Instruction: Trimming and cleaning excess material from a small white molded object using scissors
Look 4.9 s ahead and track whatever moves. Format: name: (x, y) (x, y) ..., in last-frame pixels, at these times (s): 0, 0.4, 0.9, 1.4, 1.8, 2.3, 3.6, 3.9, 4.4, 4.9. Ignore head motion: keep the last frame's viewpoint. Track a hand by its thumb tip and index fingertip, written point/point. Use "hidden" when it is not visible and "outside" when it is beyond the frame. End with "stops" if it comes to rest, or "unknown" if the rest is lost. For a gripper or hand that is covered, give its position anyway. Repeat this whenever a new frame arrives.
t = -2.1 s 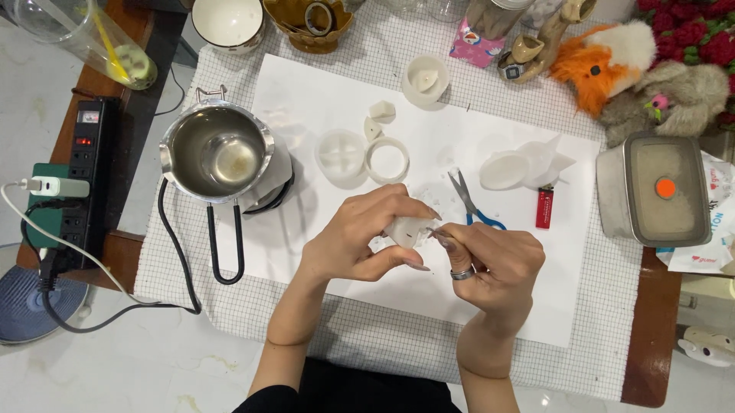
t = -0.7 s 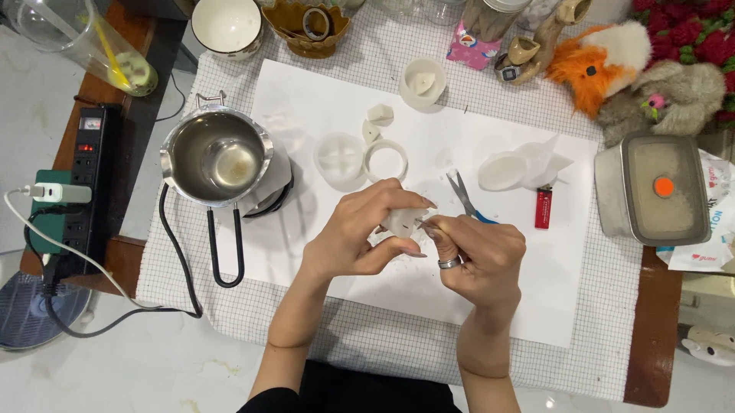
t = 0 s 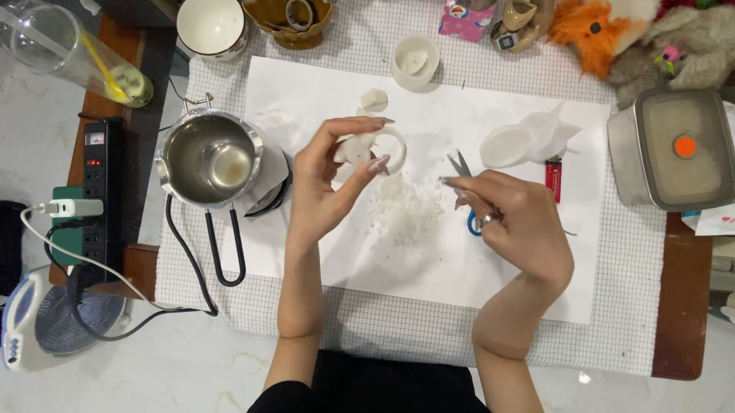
small white molded wax figure: (357, 150) (380, 163) (365, 166) (375, 180) (395, 190) (404, 192) (395, 186) (395, 196) (397, 197) (383, 195)
thin metal carving tool: (473, 197) (508, 199) (462, 189) (441, 203) (424, 205) (435, 211) (437, 203) (429, 211) (425, 213) (408, 203)
left hand: (381, 159)/(374, 126) (395, 157)/(404, 150) (382, 166)/(391, 146) (413, 219)/(394, 148) (422, 212)/(420, 181) (431, 206)/(423, 186) (434, 219)/(421, 167) (432, 205)/(417, 203) (416, 197)/(418, 187) (422, 204)/(409, 166)
right hand: (465, 189)/(451, 187) (401, 194)/(421, 211) (443, 184)/(437, 170) (441, 206)/(441, 190) (431, 217)/(434, 210) (436, 208)/(437, 203) (451, 207)/(446, 192) (468, 212)/(452, 217) (419, 213)/(421, 215) (422, 215)/(424, 221)

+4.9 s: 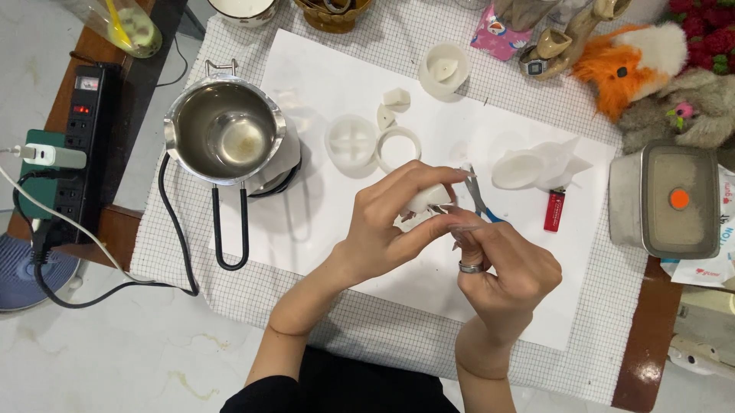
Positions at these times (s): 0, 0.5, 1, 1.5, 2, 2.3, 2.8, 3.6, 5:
small white molded wax figure: (427, 200) (431, 203) (436, 202) (437, 199) (431, 193) (431, 206) (439, 216) (428, 201) (435, 208)
thin metal carving tool: (443, 211) (438, 213) (450, 220) (462, 227) (439, 215) (442, 220) (443, 218) (443, 212) hidden
left hand: (467, 215)/(462, 174) (450, 209)/(446, 199) (445, 203)/(443, 194) (461, 207)/(449, 203) (460, 217)/(450, 191) (454, 222)/(448, 204) (448, 227)/(449, 206) (465, 234)/(446, 194) (444, 214)/(450, 204)
right hand: (458, 225)/(455, 232) (479, 243)/(459, 237) (458, 224)/(453, 221) (465, 228)/(458, 232) (476, 224)/(461, 228) (468, 224)/(459, 239) (477, 228)/(455, 231) (457, 229)/(454, 221) (448, 224)/(445, 235)

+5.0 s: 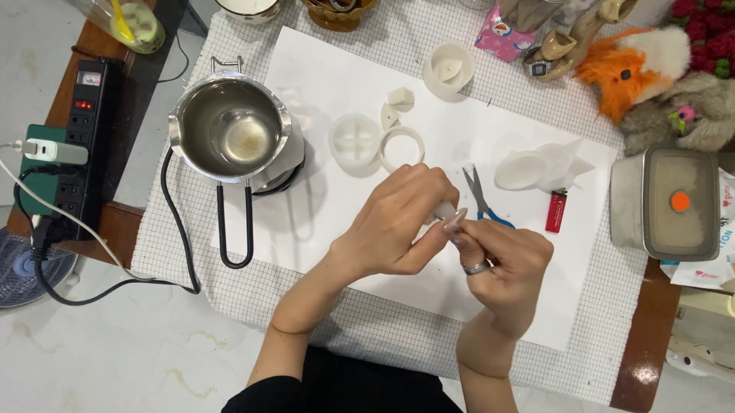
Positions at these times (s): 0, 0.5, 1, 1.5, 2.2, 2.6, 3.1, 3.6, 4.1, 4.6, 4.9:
small white molded wax figure: (442, 211) (428, 194) (444, 204) (435, 206) (442, 203) (435, 196) (445, 224) (433, 185) (446, 198) (447, 211) (450, 216)
thin metal carving tool: hidden (469, 221) (475, 219) (465, 221) (474, 219) (470, 221) (468, 228) (485, 214) (475, 222) (477, 230) (472, 232)
left hand: (451, 217)/(457, 207) (424, 186)/(443, 175) (483, 247)/(487, 190) (464, 206)/(464, 201) (469, 232)/(469, 185) (438, 192)/(468, 179) (479, 227)/(478, 222) (420, 173)/(443, 163) (446, 197)/(466, 187) (482, 228)/(481, 186) (479, 233)/(474, 208)
right hand: (454, 227)/(451, 237) (481, 225)/(477, 220) (482, 220)/(481, 215) (462, 219)/(463, 219) (473, 216)/(477, 207) (471, 217)/(472, 208) (473, 227)/(473, 226) (492, 217)/(487, 205) (478, 222)/(480, 217) (483, 230)/(485, 223) (477, 230)/(480, 223)

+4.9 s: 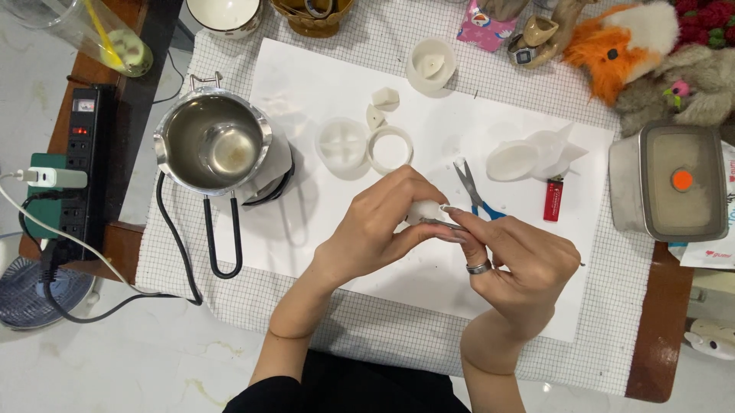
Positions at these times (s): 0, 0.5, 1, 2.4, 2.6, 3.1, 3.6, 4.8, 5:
small white molded wax figure: (425, 212) (424, 208) (417, 202) (405, 204) (409, 195) (393, 180) (403, 195) (434, 226) (436, 221)
thin metal carving tool: (450, 226) (451, 216) (445, 205) (453, 224) (454, 227) (454, 230) (473, 225) (474, 241) (470, 237)
left hand: (455, 227)/(447, 202) (449, 210)/(437, 202) (450, 206)/(439, 190) (382, 183)/(414, 189) (421, 225)/(433, 188) (398, 199)/(425, 165) (427, 224)/(427, 198) (460, 243)/(467, 216) (458, 230)/(468, 210)
right hand: (455, 224)/(457, 217) (451, 218)/(451, 214) (451, 215)/(451, 210) (461, 227)/(459, 217) (462, 226)/(461, 218) (459, 226)/(466, 221) (481, 221)/(486, 218) (496, 251)/(463, 235) (488, 233)/(461, 231)

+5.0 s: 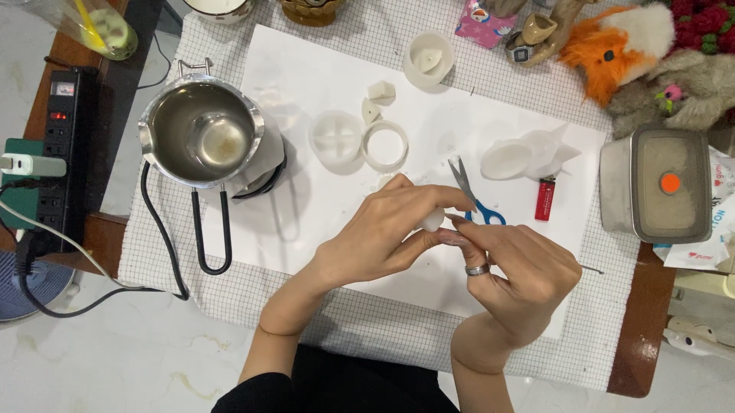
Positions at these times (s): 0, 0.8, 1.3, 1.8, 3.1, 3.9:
small white molded wax figure: (432, 219) (403, 189) (412, 194) (431, 210) (426, 194) (423, 189)
thin metal carving tool: (465, 236) (460, 221) (445, 222) (457, 227) (480, 244) (494, 250)
left hand: (454, 229)/(464, 209) (437, 206)/(429, 161) (452, 230)/(446, 167) (454, 226)/(460, 185) (405, 185)/(455, 163) (424, 202)/(437, 154)
right hand: (484, 233)/(457, 230) (437, 201)/(437, 211) (441, 220)/(448, 215) (449, 215)/(451, 222) (444, 237)/(491, 249) (455, 245)/(503, 265)

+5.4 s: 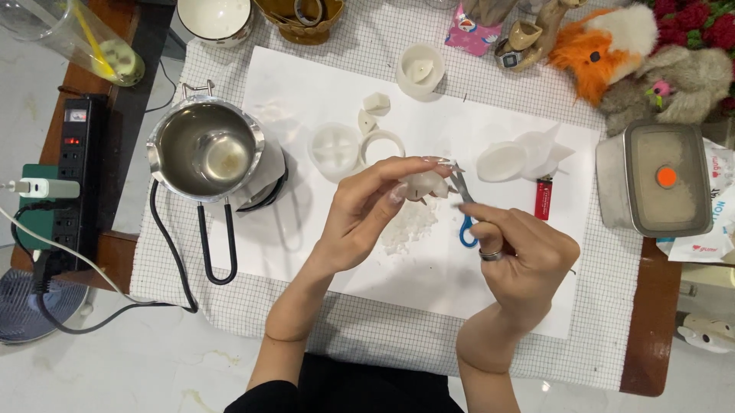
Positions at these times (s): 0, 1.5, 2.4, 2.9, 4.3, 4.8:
small white molded wax figure: (423, 185) (430, 208) (424, 211) (411, 204) (420, 234) (418, 225)
thin metal carving tool: (481, 224) (481, 253) (464, 235) (465, 244) (429, 239) (429, 236)
left hand: (404, 189)/(434, 163) (450, 224)/(454, 186) (433, 209)/(435, 193) (440, 215)/(426, 165) (446, 236)/(434, 223) (441, 238)/(433, 219)
right hand: (476, 216)/(465, 215) (458, 229)/(480, 202) (442, 219)/(455, 187) (436, 220)/(443, 219) (459, 235)/(437, 242) (445, 244)/(440, 238)

